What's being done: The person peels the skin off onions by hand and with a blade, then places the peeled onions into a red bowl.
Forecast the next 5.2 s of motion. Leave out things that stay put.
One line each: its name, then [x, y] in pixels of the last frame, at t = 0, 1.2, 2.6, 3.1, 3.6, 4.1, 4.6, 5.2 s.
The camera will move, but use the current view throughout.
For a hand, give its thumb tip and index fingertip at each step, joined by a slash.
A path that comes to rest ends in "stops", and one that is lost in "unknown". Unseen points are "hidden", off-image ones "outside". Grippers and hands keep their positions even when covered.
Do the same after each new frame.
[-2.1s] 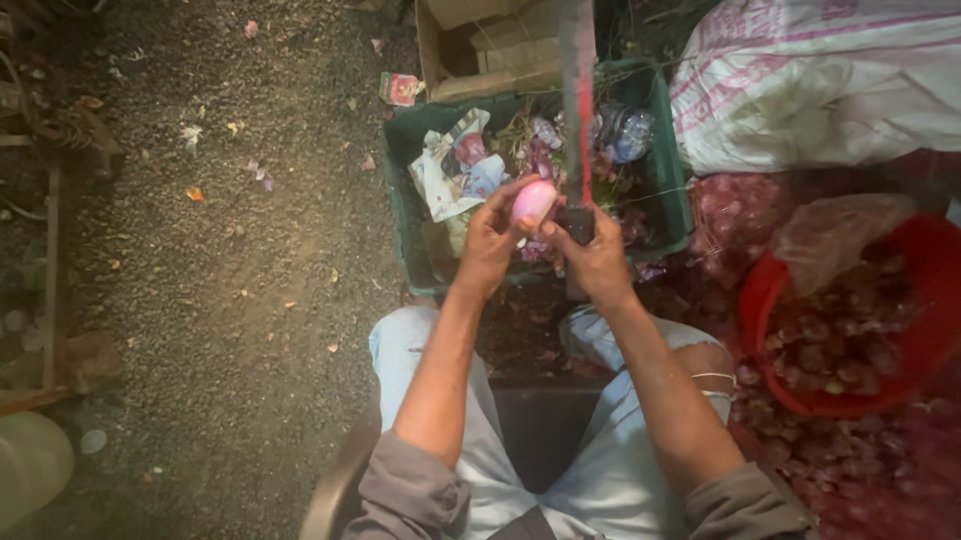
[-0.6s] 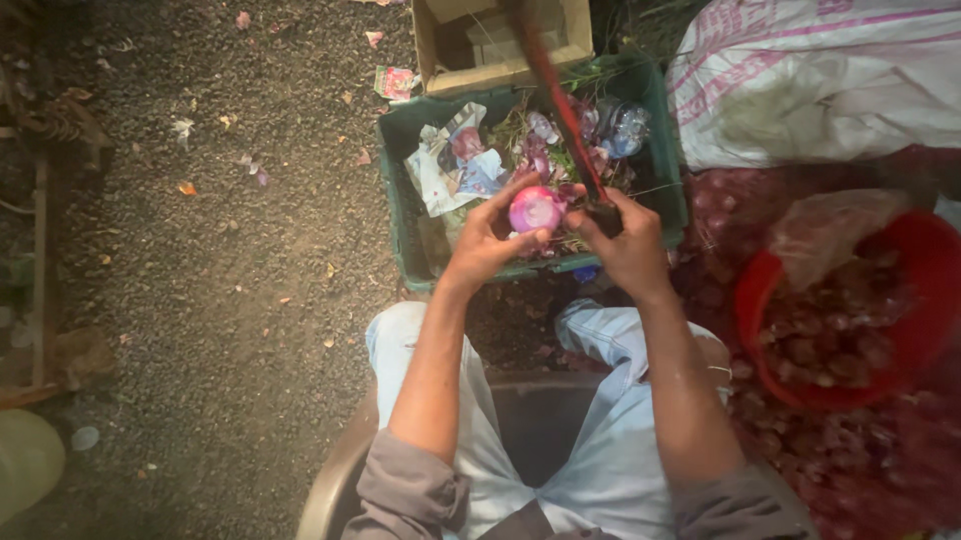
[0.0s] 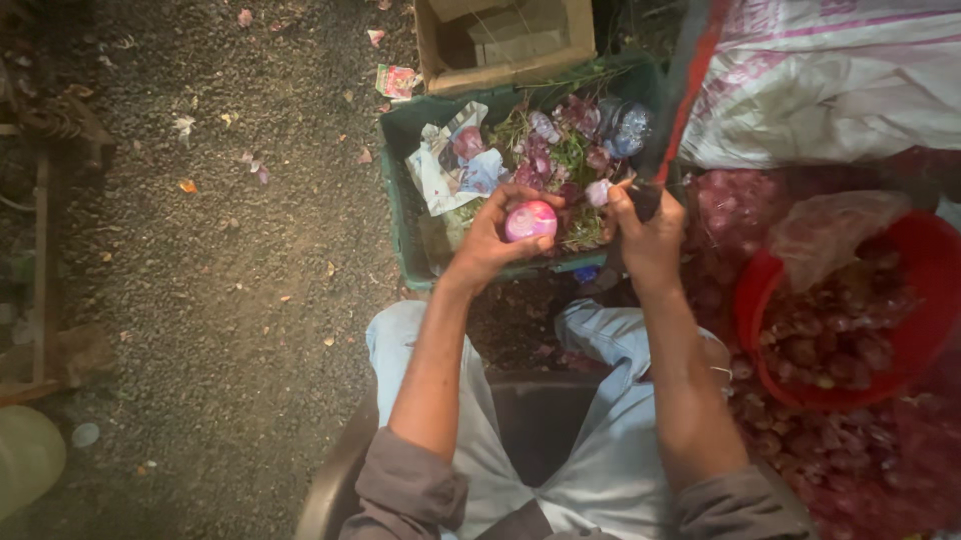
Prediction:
long knife with red-streaked blade and black handle: [676, 112] [506, 149] [717, 119] [530, 181] [587, 126] outside [899, 325] [852, 281]
large red onion: [530, 224] [511, 203] [524, 209] [514, 201] [543, 211] hidden hidden hidden
left hand: [546, 245]/[538, 200] [528, 222]/[514, 170] [539, 238]/[530, 170] [543, 227]/[516, 172] [557, 245]/[539, 175] [588, 254]/[581, 206] [807, 303]/[806, 291] [814, 304]/[807, 299]
right hand: [613, 189]/[614, 191] [551, 220]/[558, 198] [607, 188]/[615, 189] [553, 224]/[559, 201] [551, 222]/[558, 219] outside [820, 366]/[820, 367] [801, 314]/[801, 317]

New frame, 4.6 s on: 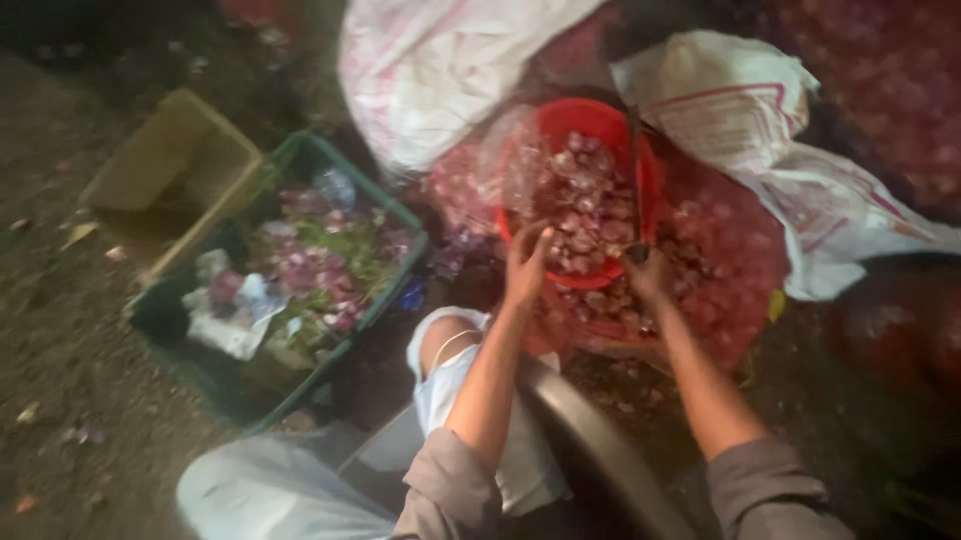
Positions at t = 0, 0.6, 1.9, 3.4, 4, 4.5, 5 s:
long knife with red-streaked blade and black handle: [637, 187] [598, 175] [212, 352] [261, 255] [233, 348] [251, 373] [221, 281]
small red onion: hidden hidden [263, 377] [289, 339] [254, 356] [266, 359] [269, 343]
left hand: [548, 231]/[547, 221] [563, 223]/[561, 221] [230, 357]/[257, 350] [267, 336]/[276, 321] [206, 353]/[245, 338] [229, 348]/[247, 325] [237, 358]/[267, 321]
right hand: [619, 253]/[623, 253] [588, 222]/[593, 223] [280, 405]/[292, 424] [294, 337]/[297, 336] [288, 383]/[299, 400] [285, 418]/[299, 435] [270, 364]/[277, 343]

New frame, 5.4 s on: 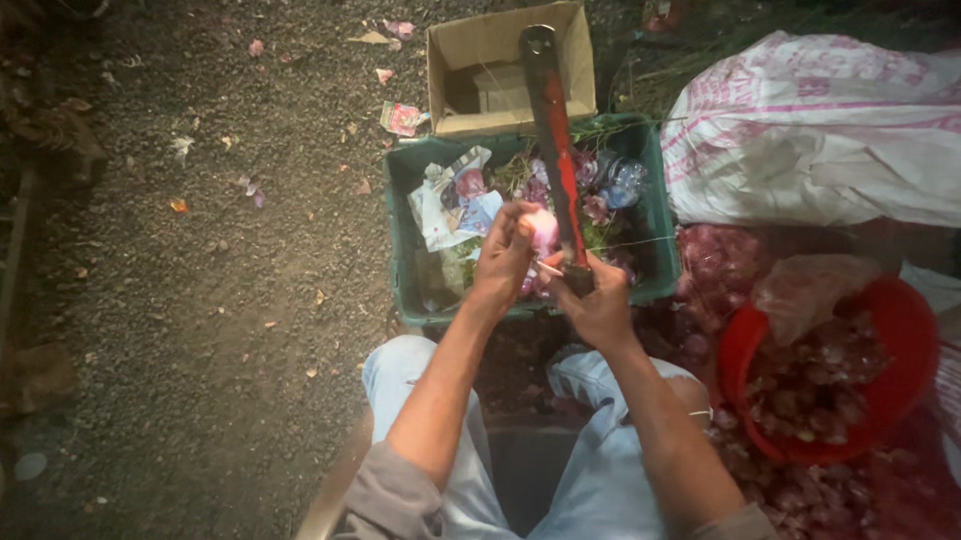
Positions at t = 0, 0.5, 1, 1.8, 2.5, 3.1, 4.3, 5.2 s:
long knife with red-streaked blade and black handle: [560, 180] [590, 163] [597, 162] [507, 205] [596, 169] [606, 157] [707, 167] [615, 173]
small red onion: [538, 229] [530, 216] [540, 236] [516, 221] [535, 240] [539, 237] [514, 216] [544, 240]
left hand: [522, 225]/[535, 210] [533, 228]/[520, 195] [552, 260]/[543, 212] [515, 229]/[514, 202] [543, 249]/[540, 218] [545, 250]/[545, 214] [494, 204]/[509, 193] [546, 249]/[552, 225]
right hand: [542, 277]/[546, 264] [557, 253]/[566, 232] [556, 253]/[560, 234] [541, 270]/[552, 247] [559, 249]/[561, 240] [569, 239]/[570, 233] [630, 223]/[621, 216] [567, 243]/[567, 242]

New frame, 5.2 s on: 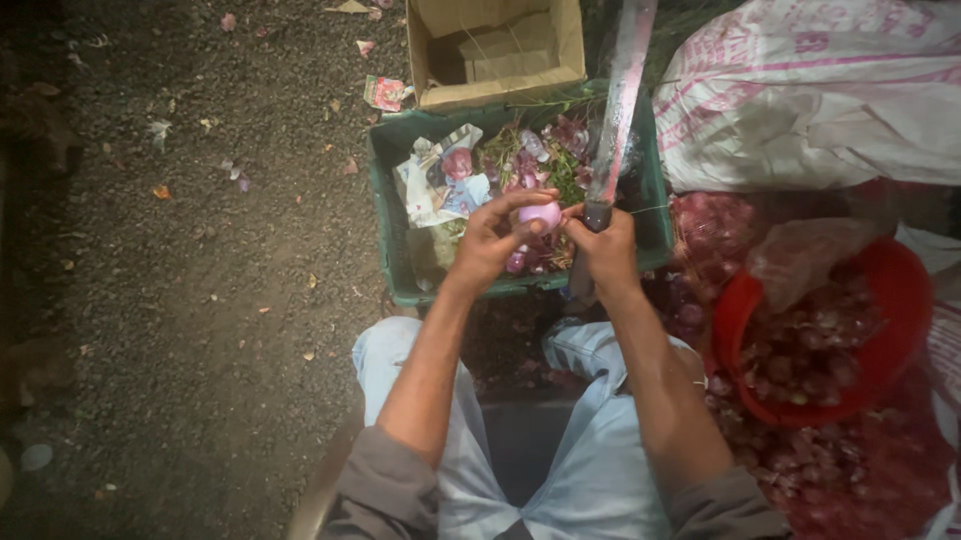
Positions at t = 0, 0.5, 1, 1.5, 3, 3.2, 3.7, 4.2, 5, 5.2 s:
long knife with red-streaked blade and black handle: [613, 143] [603, 140] [631, 137] [503, 203] [591, 136] [572, 126] hidden hidden [801, 317] [807, 324]
small red onion: [539, 216] [535, 216] [503, 199] [484, 220] [528, 204] [548, 214] hidden hidden hidden hidden
left hand: [541, 225]/[547, 200] [542, 229]/[545, 201] [476, 185]/[499, 181] [454, 187]/[502, 192] [505, 184]/[534, 181] [533, 192]/[547, 184] [526, 203]/[551, 199] [748, 297]/[765, 315] [774, 309]/[766, 322] [781, 315]/[769, 325]
right hand: [564, 218]/[564, 217] [569, 217]/[564, 217] [581, 204]/[580, 207] [530, 258]/[510, 278] [544, 230]/[574, 194] [536, 236]/[557, 197] outside [797, 403]/[806, 401] [771, 360]/[811, 368] [769, 360]/[806, 368]

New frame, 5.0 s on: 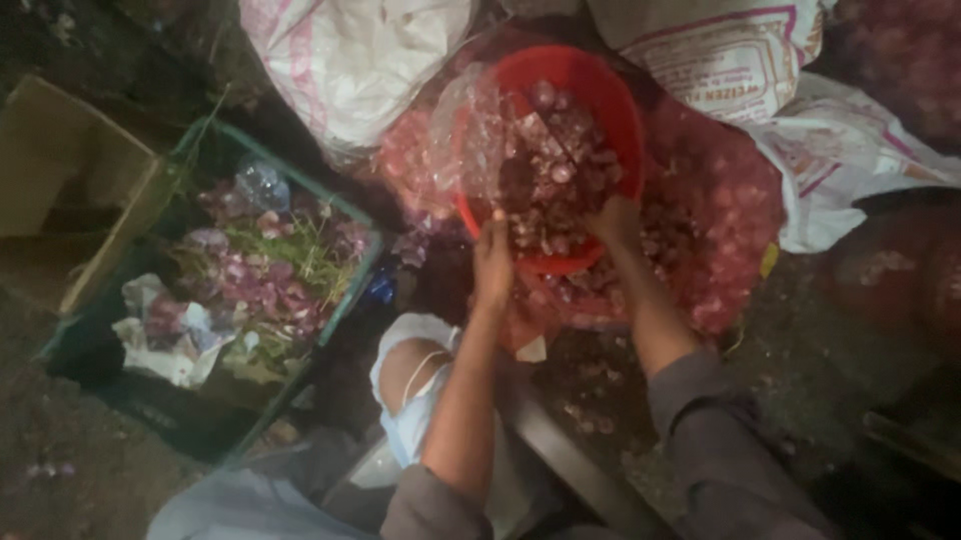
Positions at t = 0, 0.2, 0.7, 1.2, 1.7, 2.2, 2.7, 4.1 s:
long knife with red-streaked blade and black handle: [563, 150] [569, 154] [224, 237] [164, 296] [110, 349] [152, 403] [152, 472] [134, 377]
pink-red onion: hidden hidden [291, 311] [194, 424] [173, 430] [167, 467] [176, 460] [208, 417]
left hand: [497, 215]/[515, 216] [504, 215]/[518, 218] [296, 314]/[274, 281] [204, 411]/[202, 392] [161, 439]/[160, 410] [98, 486]/[131, 454] [104, 475]/[122, 426] [157, 429]/[190, 402]
right hand: [579, 206]/[610, 179] [575, 211]/[605, 185] [315, 304]/[308, 276] [194, 473]/[165, 427] [197, 455]/[169, 412] [218, 426]/[229, 432] [223, 497]/[241, 502] [234, 441]/[229, 423]

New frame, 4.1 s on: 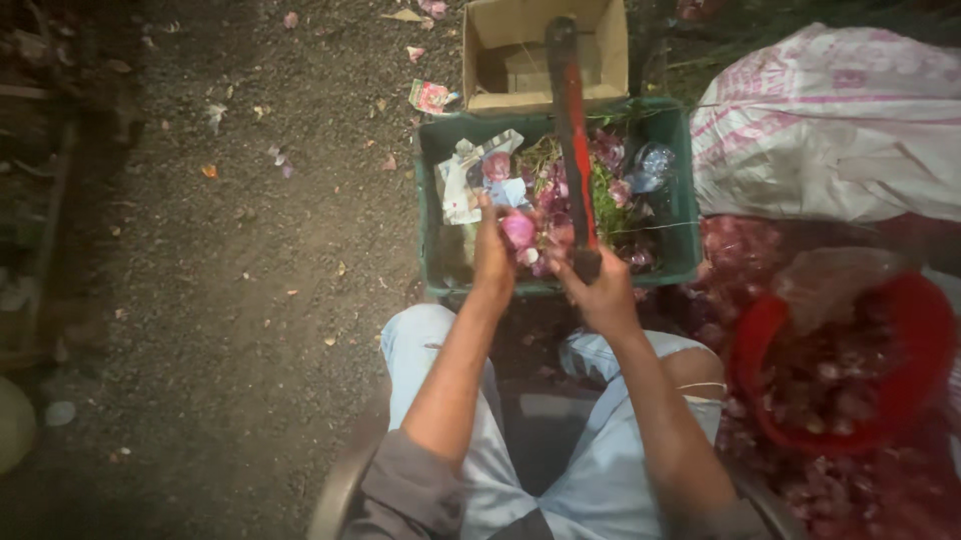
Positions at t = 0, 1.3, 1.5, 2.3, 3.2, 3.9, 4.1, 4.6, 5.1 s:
long knife with red-streaked blade and black handle: [575, 172] [528, 213] [526, 240] [648, 157] [503, 186] [598, 153] [615, 151] [614, 150] [516, 212]
pink-red onion: [517, 229] [522, 241] [522, 231] [540, 223] [509, 208] [534, 223] [537, 229] [534, 223] [509, 214]
left hand: [492, 202]/[520, 210] [513, 216]/[534, 211] [503, 219]/[525, 201] [543, 232]/[527, 205] [504, 225]/[496, 185] [530, 242]/[529, 199] [534, 249]/[536, 204] [523, 239]/[527, 197] [504, 222]/[510, 195]
right hand: [556, 265]/[562, 252] [524, 278]/[507, 292] [520, 293]/[502, 307] [564, 242]/[586, 222] [534, 266]/[537, 243] [553, 247]/[560, 231] [559, 242]/[561, 235] [561, 235]/[562, 239] [529, 258]/[536, 243]

